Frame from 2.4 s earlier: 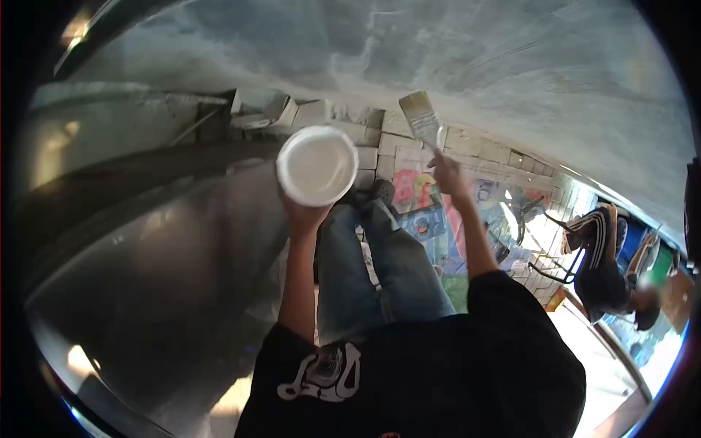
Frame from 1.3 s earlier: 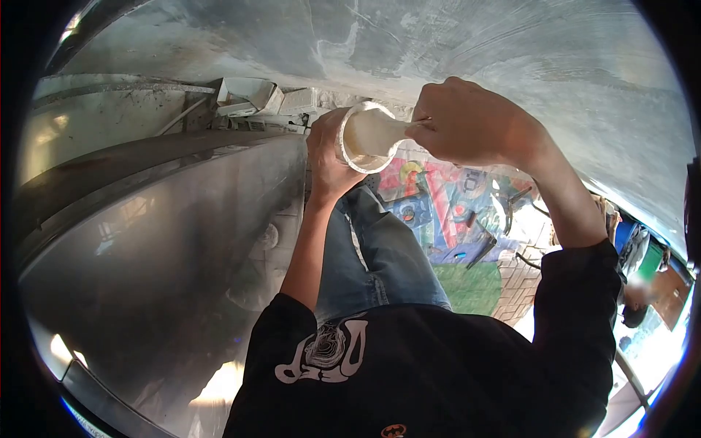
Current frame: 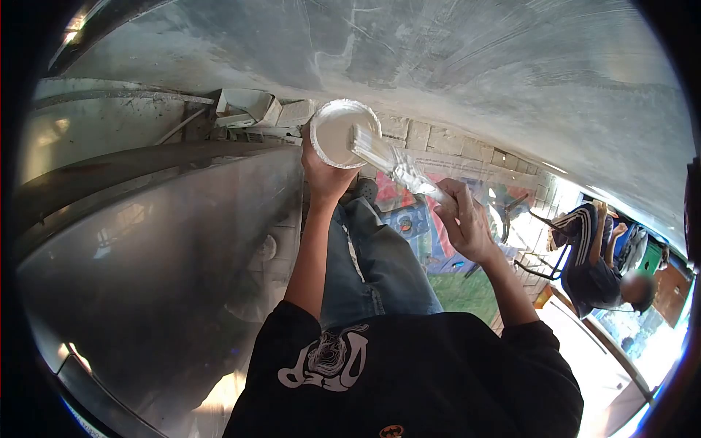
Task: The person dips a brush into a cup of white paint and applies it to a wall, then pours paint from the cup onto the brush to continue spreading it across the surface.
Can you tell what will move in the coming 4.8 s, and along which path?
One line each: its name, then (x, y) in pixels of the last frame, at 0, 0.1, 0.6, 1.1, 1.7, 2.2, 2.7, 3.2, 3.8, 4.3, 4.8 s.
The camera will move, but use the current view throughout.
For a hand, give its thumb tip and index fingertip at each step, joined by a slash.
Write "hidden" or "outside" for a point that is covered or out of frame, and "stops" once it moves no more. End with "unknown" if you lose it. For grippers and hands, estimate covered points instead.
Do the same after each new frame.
white plastic paint cup: (344, 134) (342, 135) (329, 132) (314, 143) (311, 149) (318, 150) (319, 149) (317, 131) (319, 136) (323, 149) (321, 159)
wide paintbrush: (396, 168) (401, 166) (380, 150) (417, 96) (424, 70) (442, 41) (405, 99) (505, 22) (497, 47) (404, 100) (394, 115)
left hand: (368, 151)/(329, 119) (370, 151)/(330, 119) (361, 152)/(320, 118) (339, 157)/(298, 134) (337, 163)/(293, 141) (344, 165)/(300, 140) (339, 164)/(300, 140) (341, 149)/(297, 122) (347, 150)/(307, 122) (340, 160)/(313, 140) (333, 172)/(315, 153)
right hand: (438, 208)/(442, 187) (433, 203)/(437, 184) (405, 189)/(414, 170) (412, 139)/(414, 134) (413, 103)/(403, 101) (426, 67)/(415, 62) (399, 120)/(394, 124) (482, 48)/(464, 48) (479, 72)/(466, 69) (398, 115)/(393, 121) (390, 127)/(387, 134)

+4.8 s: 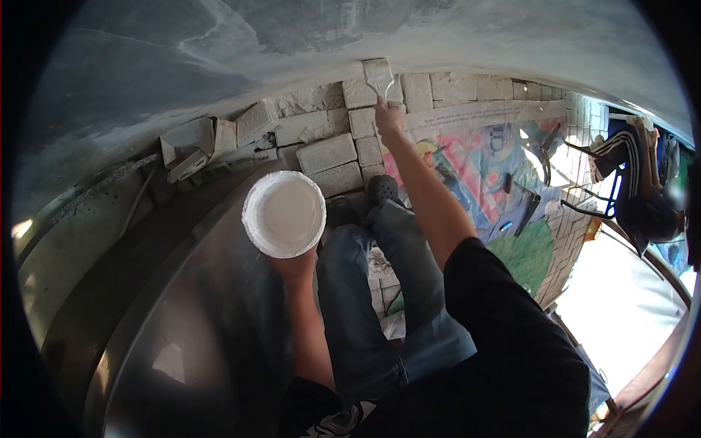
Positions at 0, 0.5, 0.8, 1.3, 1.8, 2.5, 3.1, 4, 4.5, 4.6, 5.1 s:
white plastic paint cup: (284, 215) (285, 218) (282, 217) (281, 215) (275, 221) (281, 234) (279, 233) (280, 247) (273, 228) (274, 227) (274, 248)
wide paintbrush: (379, 79) (421, 68) (380, 56) (359, 75) (360, 59) (336, 73) (327, 60) (296, 77) (304, 72) (307, 86) (280, 71)
left hand: (312, 223)/(267, 212) (322, 231)/(270, 212) (315, 227)/(270, 212) (307, 224)/(268, 213) (307, 232)/(260, 219) (316, 250)/(252, 236) (312, 251)/(248, 238) (314, 270)/(244, 253) (303, 243)/(242, 230) (303, 243)/(244, 230) (312, 267)/(239, 247)
right hand: (379, 98)/(378, 109) (414, 104)/(399, 118) (375, 80)/(369, 86) (358, 93)/(359, 113) (360, 90)/(359, 98) (333, 86)/(336, 104) (320, 87)/(321, 92) (299, 116)/(306, 142) (304, 91)/(303, 101) (310, 101)/(313, 114) (285, 91)/(289, 118)

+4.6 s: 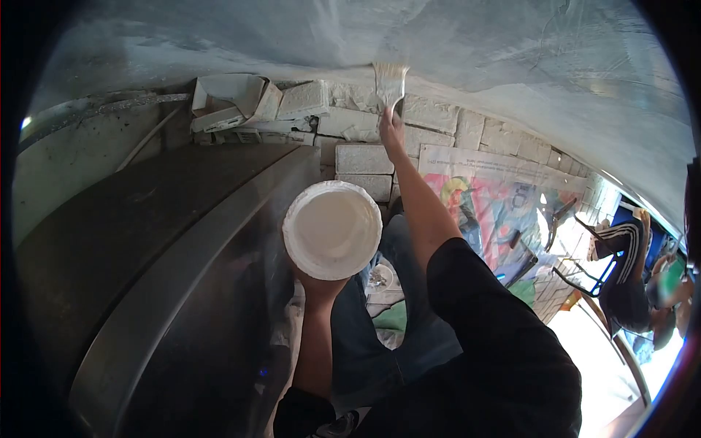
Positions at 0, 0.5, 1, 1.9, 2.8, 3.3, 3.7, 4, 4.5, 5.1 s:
white plastic paint cup: (332, 230) (343, 260) (318, 278) (328, 298) (330, 281) (335, 285) (334, 278) (339, 278) (337, 280) (359, 297)
wide paintbrush: (390, 89) (409, 70) (401, 41) (361, 45) (359, 104) (353, 64) (412, 80) (482, 109) (357, 78) (466, 122)
left hand: (356, 255)/(297, 223) (375, 289)/(302, 248) (348, 303)/(290, 275) (358, 326)/(302, 296) (336, 308)/(297, 287) (359, 309)/(299, 269) (364, 304)/(307, 279) (363, 306)/(307, 280) (366, 305)/(317, 286) (379, 322)/(329, 302)
right hand: (388, 106)/(384, 119) (406, 93)/(397, 123) (393, 78)/(383, 96) (365, 89)/(361, 132) (376, 120)/(385, 128) (375, 78)/(386, 84) (425, 99)/(433, 108) (486, 131)/(484, 138) (384, 96)/(392, 99) (489, 150)/(490, 152)

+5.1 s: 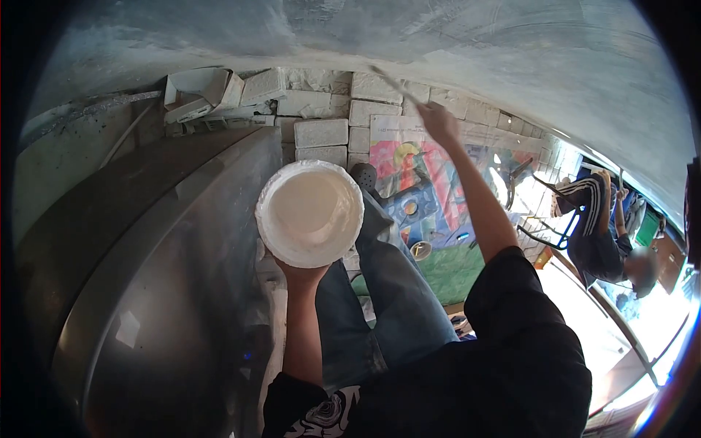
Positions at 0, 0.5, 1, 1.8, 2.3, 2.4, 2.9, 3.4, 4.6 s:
white plastic paint cup: (310, 214) (279, 232) (291, 235) (300, 241) (320, 239) (324, 242) (333, 260) (324, 262) hidden
wide paintbrush: (396, 87) (422, 69) (323, 41) (336, 33) (392, 84) (330, 61) (449, 86) (379, 31) (320, 67)
left hand: (329, 236)/(287, 217) (307, 253)/(260, 239) (316, 260)/(271, 238) (332, 265)/(270, 238) (348, 268)/(277, 236) (349, 270)/(275, 237) (365, 283)/(296, 239) (348, 273)/(317, 252) unknown
right hand: (417, 106)/(421, 109) (437, 93)/(439, 96) (350, 62)/(359, 66) (364, 56)/(375, 54) (418, 109)/(418, 106) (359, 85)/(372, 78) (460, 114)/(466, 121) (403, 60)/(416, 64) (321, 89)/(323, 91)

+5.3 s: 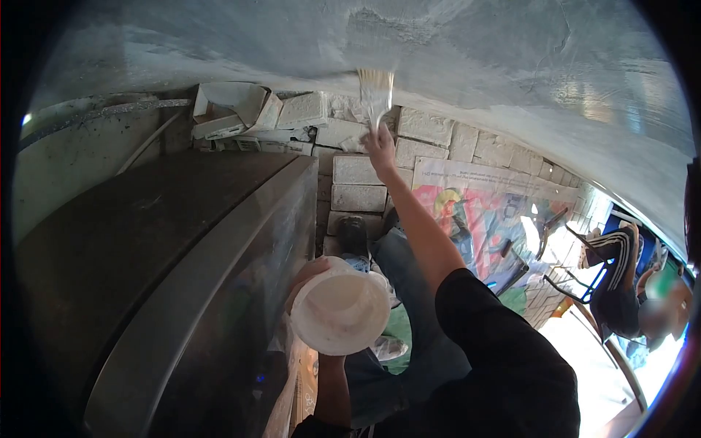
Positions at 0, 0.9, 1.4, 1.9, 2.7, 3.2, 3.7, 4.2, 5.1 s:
white plastic paint cup: hidden hidden (345, 284) (339, 295) (350, 289) (369, 285) (359, 288) (353, 304) hidden
wide paintbrush: (376, 101) (376, 131) (417, 86) (468, 126) (480, 130) (442, 126) (527, 116) (461, 163) hidden
right hand: (372, 126)/(369, 129) (382, 157)/(379, 161) (413, 109)/(409, 106) (452, 145)/(441, 151) (468, 151)/(453, 160) (438, 141)/(432, 155) (509, 134)/(493, 146) (459, 178)/(454, 194) unknown

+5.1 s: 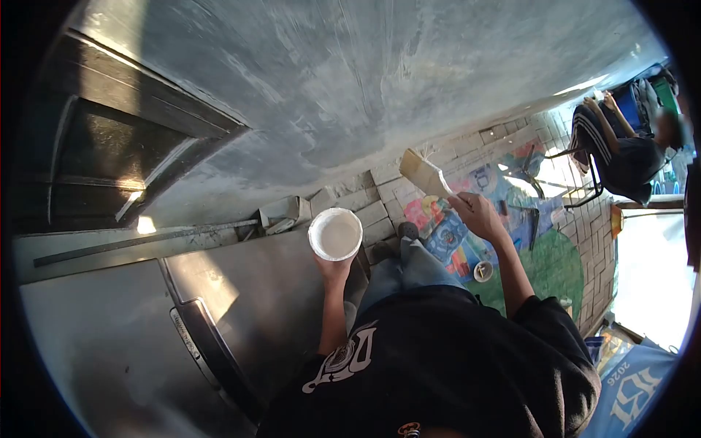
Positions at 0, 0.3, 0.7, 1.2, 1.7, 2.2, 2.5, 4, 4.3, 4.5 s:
white plastic paint cup: (335, 234) (324, 232) (315, 257) (318, 246) hidden hidden hidden (325, 273) (303, 257) (281, 241)
wide paintbrush: (430, 178) (415, 133) (335, 26) (376, 145) (372, 149) (332, 87) (361, 142) (360, 177) (382, 182) (390, 155)
left hand: (358, 242)/(327, 222) (349, 237)/(312, 219) (336, 264)/(303, 254) (334, 240)/(310, 231) unknown
right hand: (453, 200)/(456, 206) (433, 172)/(429, 174) (348, 60)/(348, 70) (379, 156)/(381, 164) (379, 163)/(382, 174) (334, 107)/(336, 114) (362, 155)/(364, 159) (368, 185)/(377, 190) (398, 194)/(405, 202) (414, 186)/(415, 197)

